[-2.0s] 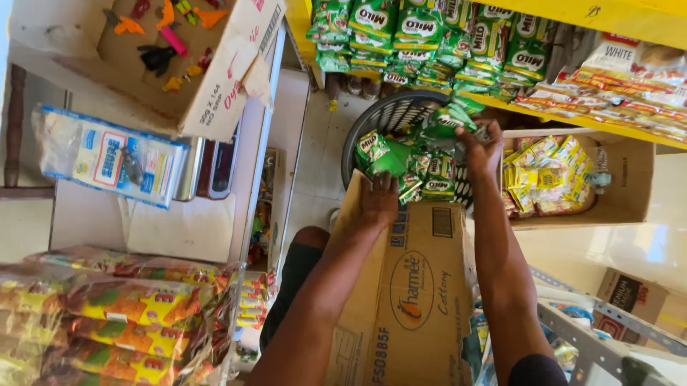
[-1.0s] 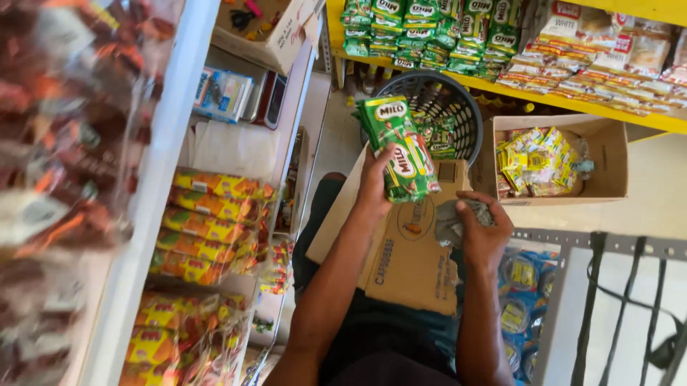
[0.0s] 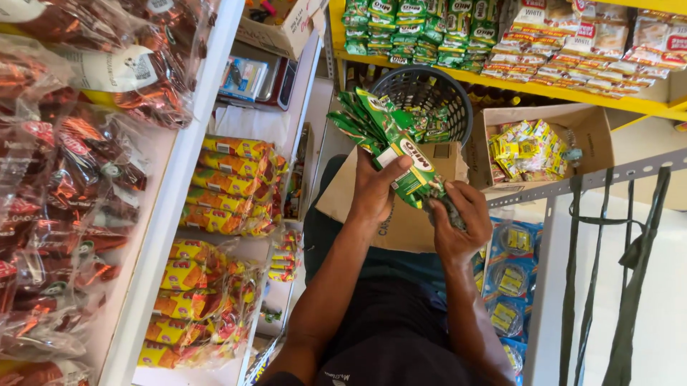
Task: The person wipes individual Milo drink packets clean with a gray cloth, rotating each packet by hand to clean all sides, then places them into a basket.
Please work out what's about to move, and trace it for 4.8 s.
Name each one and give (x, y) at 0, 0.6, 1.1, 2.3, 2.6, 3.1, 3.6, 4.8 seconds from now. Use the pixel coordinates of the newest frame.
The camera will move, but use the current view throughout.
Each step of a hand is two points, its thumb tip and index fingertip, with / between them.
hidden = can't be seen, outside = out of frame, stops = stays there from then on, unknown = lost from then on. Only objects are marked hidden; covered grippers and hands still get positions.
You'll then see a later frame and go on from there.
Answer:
bundle of green Milo packets: (395, 150) (364, 170) (373, 177) (347, 273) (326, 291) (360, 281) (373, 312) (420, 351)
gray cloth: (451, 209) (423, 232) (427, 252) (410, 340) (404, 349) (452, 311) (497, 250) (459, 316)
left hand: (407, 160)/(386, 127) (383, 172)/(349, 136) (389, 183)/(357, 146) (355, 270)/(307, 226) (311, 283)/(274, 246) (132, 345)/(290, 280) (377, 359)/(373, 292) (416, 385)/(398, 334)
right hand: (435, 198)/(447, 184) (428, 214)/(428, 203) (411, 232)/(420, 222) (387, 322)/(403, 315) (380, 335)/(393, 325) (450, 272)/(450, 247) (473, 256)/(468, 219) (444, 303)/(450, 296)

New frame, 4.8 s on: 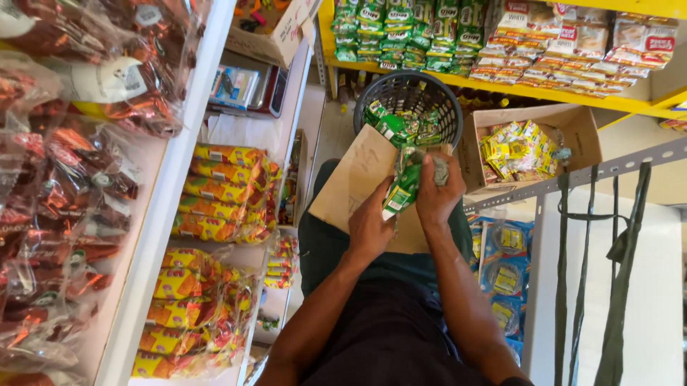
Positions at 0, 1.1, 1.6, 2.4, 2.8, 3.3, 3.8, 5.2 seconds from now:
bundle of green Milo packets: (403, 188) (411, 192) (402, 188) (404, 206) (406, 199) (414, 212) (395, 212) (418, 206)
gray cloth: (434, 168) (479, 172) (443, 203) (440, 176) (478, 182) (460, 183) (412, 198) (501, 161)
left hand: (393, 211)/(392, 173) (384, 221)/(394, 182) (377, 217)/(385, 179) (390, 227)/(398, 184) (377, 230)/(388, 189) (383, 236)/(397, 202) (387, 229)/(397, 193) (394, 213)/(406, 192)
right hand: (427, 156)/(432, 155) (520, 151)/(495, 150) (472, 179)/(465, 176) (420, 197)/(418, 180) (504, 160)/(481, 147) (473, 177)/(461, 150) (414, 201)/(419, 176) (523, 168)/(535, 140)

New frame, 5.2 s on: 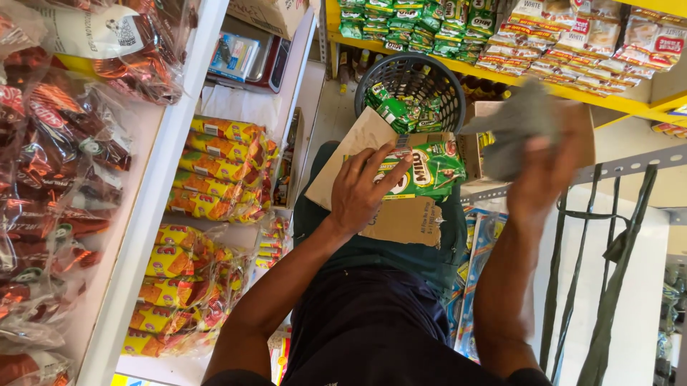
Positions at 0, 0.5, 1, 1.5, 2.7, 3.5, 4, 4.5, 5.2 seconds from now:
bundle of green Milo packets: (421, 172) (411, 178) (401, 179) (402, 193) (398, 202) (408, 187) (395, 217) (408, 212) (403, 220)
gray cloth: (517, 129) (484, 174) (449, 180) (447, 166) (434, 154) (471, 167) (416, 165) (533, 145) (467, 167)
left hand: (393, 177)/(410, 155) (376, 194)/(402, 159) (379, 202)/(396, 153) (410, 207)/(408, 156) (407, 204)/(402, 167) (394, 200)/(401, 167) (409, 205)/(406, 174) (404, 225)/(413, 183) (394, 233)/(416, 194)
right hand: (541, 139)/(557, 109) (538, 156)/(537, 137) (489, 179)/(482, 167) (425, 193)/(440, 166) (428, 191)/(424, 162) (519, 181)/(511, 162) (442, 191)/(437, 165) (566, 153)/(553, 127) (452, 173)/(450, 158)

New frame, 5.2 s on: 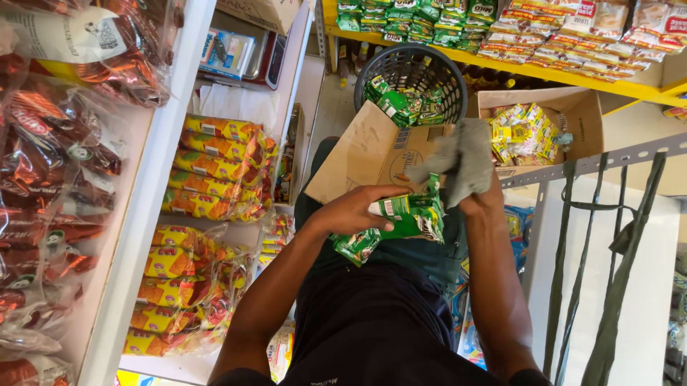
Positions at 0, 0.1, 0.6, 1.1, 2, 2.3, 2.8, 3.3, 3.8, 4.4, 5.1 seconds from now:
bundle of green Milo packets: (397, 218) (395, 216) (392, 217) (390, 223) (391, 229) (385, 211) (387, 220) (399, 196) (403, 194) (393, 187) (369, 150)
gray cloth: (459, 161) (472, 164) (433, 182) (427, 186) (435, 181) (416, 180) (403, 171) (456, 127) (456, 147) (462, 157) (437, 194)
left hand: (389, 230)/(409, 191) (387, 229)/(405, 189) (384, 229)/(403, 190) (381, 235)/(399, 196) (385, 240)/(401, 200) (392, 218)/(399, 176) (401, 199)/(401, 165) (400, 205)/(400, 168) (400, 207)/(399, 167) (391, 195)/(387, 156) (373, 151)/(361, 131)
right hand: (445, 167)/(442, 152) (448, 170)/(447, 151) (428, 170)/(421, 168) (439, 153)/(419, 159) (429, 167)/(417, 169) (426, 165)/(412, 151) (429, 164)/(441, 148) (459, 138)/(455, 126) (451, 146)/(450, 134) (471, 155)/(470, 135) (455, 194)/(446, 185)

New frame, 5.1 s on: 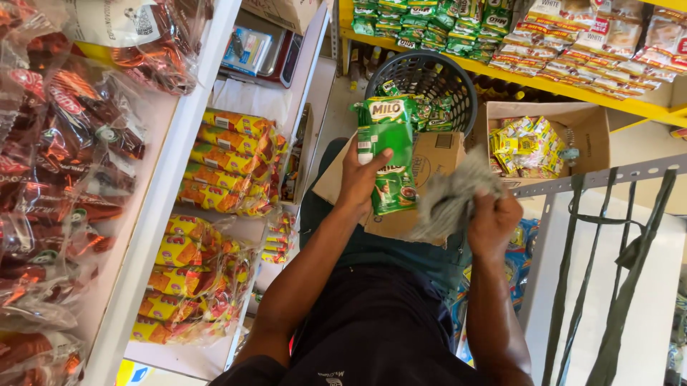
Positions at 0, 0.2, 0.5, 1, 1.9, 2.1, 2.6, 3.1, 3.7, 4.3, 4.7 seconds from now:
bundle of green Milo packets: (389, 150) (399, 131) (407, 162) (417, 192) (433, 190) (429, 205) (413, 201) (413, 179) (427, 189) (414, 183) (413, 188)
gray cloth: (453, 198) (401, 178) (474, 179) (435, 145) (469, 148) (450, 159) (434, 150) (456, 143) (467, 138) (455, 177) (472, 193)
left hand: (392, 152)/(382, 130) (403, 149)/(391, 128) (408, 161)/(401, 143) (422, 191)/(421, 162) (362, 150)/(406, 164) (393, 188)/(436, 193) (414, 223)/(420, 169) (401, 218)/(405, 160) (420, 234)/(416, 169) (413, 218)/(406, 155) (403, 226)/(403, 164)
right hand: (472, 200)/(463, 190) (403, 201)/(403, 187) (488, 182)/(482, 204) (448, 163)/(443, 134) (482, 177)/(466, 141) (460, 183)/(448, 150) (435, 180)/(434, 145) (458, 173)/(446, 154) (479, 145)/(483, 125) (473, 184)/(469, 173) (482, 175)/(475, 167)

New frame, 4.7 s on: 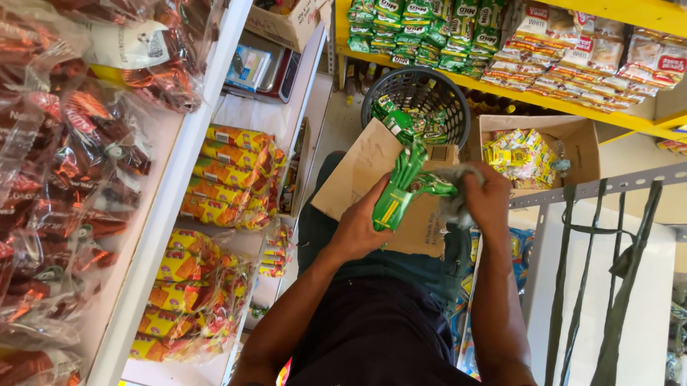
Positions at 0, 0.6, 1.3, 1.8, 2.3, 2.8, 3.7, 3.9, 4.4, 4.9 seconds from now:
bundle of green Milo packets: (399, 193) (401, 201) (407, 202) (403, 158) (399, 192) (401, 160) (387, 162) (382, 173) (395, 192) (393, 164)
gray cloth: (458, 195) (420, 199) (426, 179) (391, 188) (426, 144) (422, 187) (402, 171) (398, 176) (409, 163) (388, 197)
left hand: (391, 230)/(388, 170) (395, 236)/(401, 175) (379, 228)/(389, 181) (394, 220)/(394, 182) (393, 222)/(399, 180) (401, 199)/(399, 165) (386, 209)/(390, 173) (370, 195)/(388, 179) (384, 179)/(407, 181) (371, 173)/(393, 168)
right hand: (466, 178)/(460, 170) (439, 199)/(425, 186) (435, 185)/(434, 178) (395, 217)/(389, 185) (425, 169)/(422, 145) (430, 200)/(439, 169) (397, 194)/(404, 159) (392, 207)/(386, 184) (422, 184)/(423, 153) (405, 206)/(400, 184)

